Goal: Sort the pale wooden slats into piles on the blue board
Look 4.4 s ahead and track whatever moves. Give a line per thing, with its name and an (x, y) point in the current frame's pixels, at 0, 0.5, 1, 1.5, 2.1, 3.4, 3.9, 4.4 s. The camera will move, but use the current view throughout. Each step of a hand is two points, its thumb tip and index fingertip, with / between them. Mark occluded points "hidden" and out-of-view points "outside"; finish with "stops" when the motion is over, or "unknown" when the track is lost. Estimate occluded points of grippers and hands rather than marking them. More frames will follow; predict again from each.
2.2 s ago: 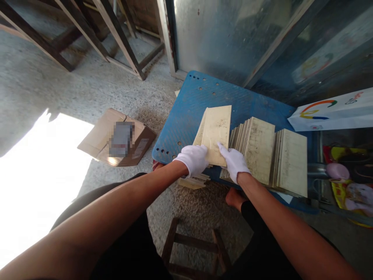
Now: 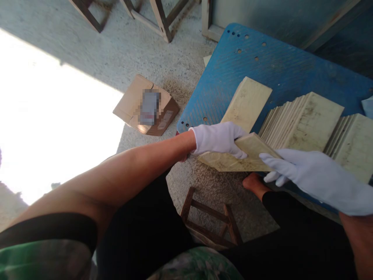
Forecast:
pale wooden slat: (242, 156) (211, 164) (208, 165) (208, 163) (215, 163) hidden hidden hidden
pale wooden slat: (246, 107) (246, 107) (246, 107) (246, 107) (246, 107) (251, 121) (256, 101) (262, 118)
left hand: (244, 160)/(251, 155) (218, 156)/(235, 146) (221, 151)/(227, 143) (225, 140)/(226, 135) (226, 126)/(226, 125) (236, 143)/(231, 130) (252, 92)/(247, 90) (276, 98)/(261, 104)

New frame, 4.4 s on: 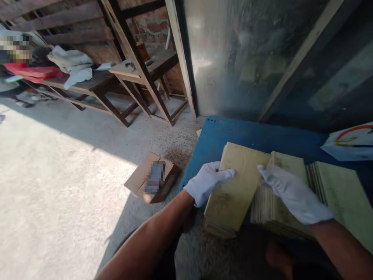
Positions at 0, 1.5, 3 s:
pale wooden slat: (236, 187) hidden (217, 240)
left hand: (239, 174)/(237, 173) (225, 219)/(229, 213) (225, 205)/(225, 196)
right hand: (257, 169)/(252, 169) (221, 262)/(221, 244) (252, 206)/(245, 206)

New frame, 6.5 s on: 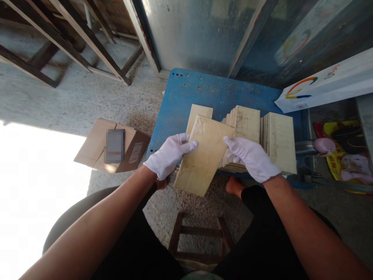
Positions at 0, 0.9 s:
pale wooden slat: (202, 156) (194, 190)
left hand: (198, 144)/(199, 145) (176, 170)/(185, 166)
right hand: (225, 140)/(225, 149) (199, 190)/(200, 187)

